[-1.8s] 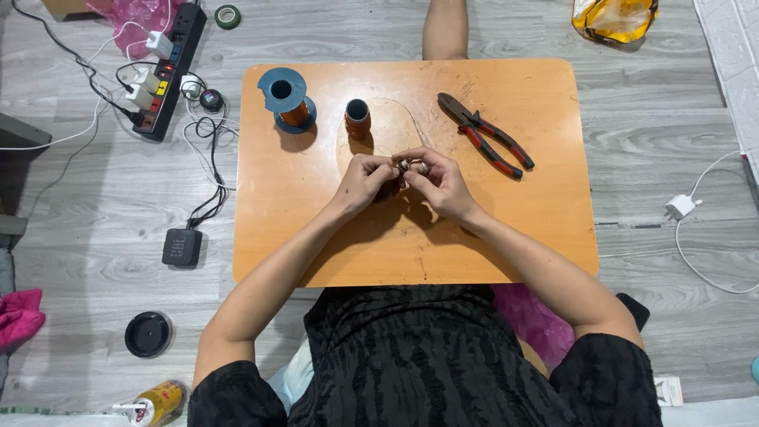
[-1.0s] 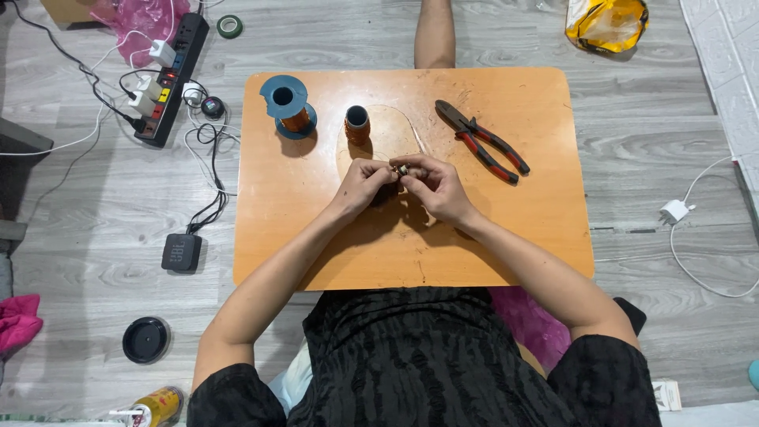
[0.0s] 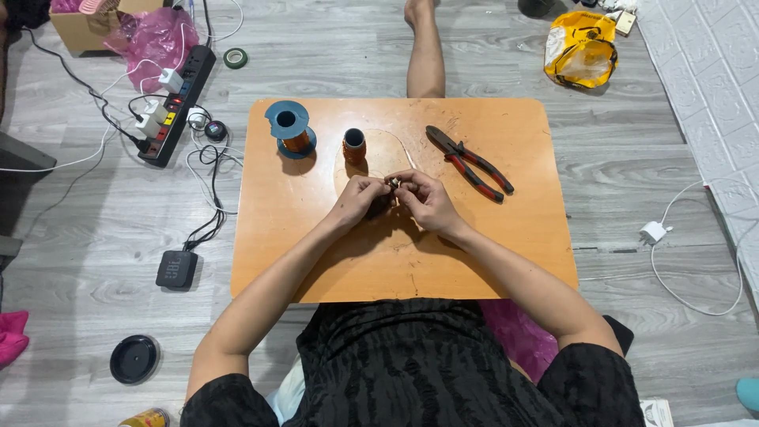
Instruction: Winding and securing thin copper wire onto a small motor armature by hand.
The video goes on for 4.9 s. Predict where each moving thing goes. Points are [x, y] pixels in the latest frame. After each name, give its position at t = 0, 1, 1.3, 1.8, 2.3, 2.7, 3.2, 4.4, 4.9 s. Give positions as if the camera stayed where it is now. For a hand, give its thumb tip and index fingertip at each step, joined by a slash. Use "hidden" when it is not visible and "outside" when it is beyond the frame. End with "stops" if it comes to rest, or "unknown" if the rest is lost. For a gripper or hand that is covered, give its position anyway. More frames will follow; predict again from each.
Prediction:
right hand: [395, 188]/[387, 172] [397, 189]/[391, 179] [398, 190]/[389, 174] [395, 191]/[392, 182] [394, 190]/[383, 176] [395, 189]/[388, 182] [396, 188]/[384, 175] [402, 186]/[400, 183] [402, 183]/[401, 181]

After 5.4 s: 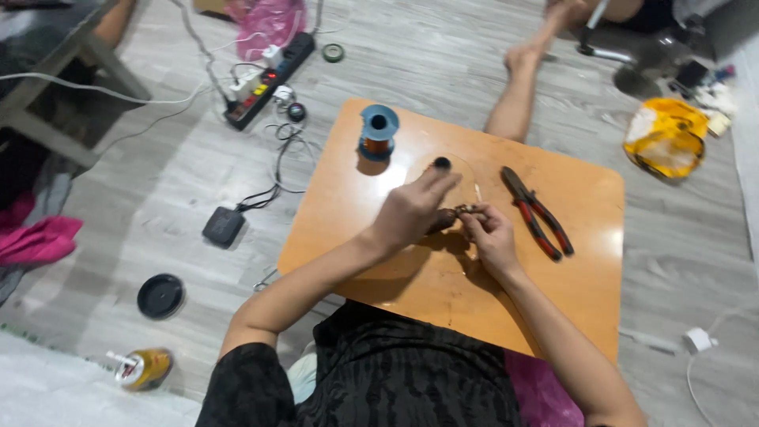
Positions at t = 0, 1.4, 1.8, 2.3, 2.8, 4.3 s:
left hand: [451, 199]/[454, 175] outside [482, 293]/[503, 267] [454, 235]/[462, 202] [422, 324]/[436, 330] outside
right hand: [463, 216]/[464, 212] [467, 216]/[469, 211] [476, 224]/[473, 213] [466, 219]/[470, 215] stops

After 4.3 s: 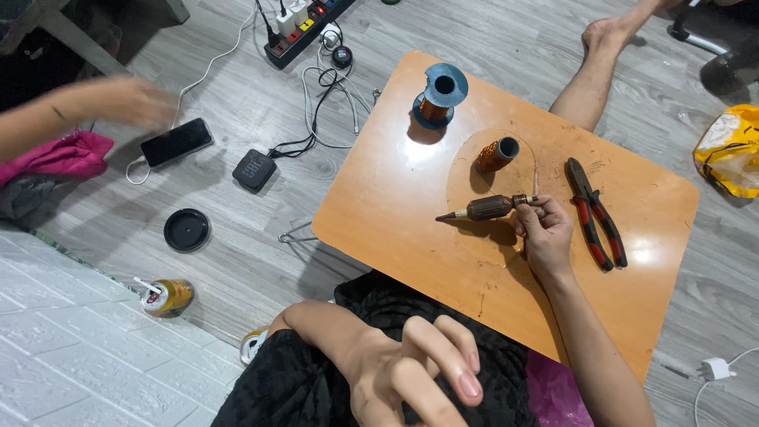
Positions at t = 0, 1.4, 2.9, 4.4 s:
small motor armature with dark brown body: [493, 206] [515, 206] [511, 210] [509, 212]
left hand: [438, 426]/outside [517, 215]/[528, 200] [509, 206]/[495, 221] [500, 204]/[492, 220]
right hand: [522, 208]/[526, 208] [520, 206]/[523, 206] [515, 218]/[514, 197] [512, 217]/[511, 202]

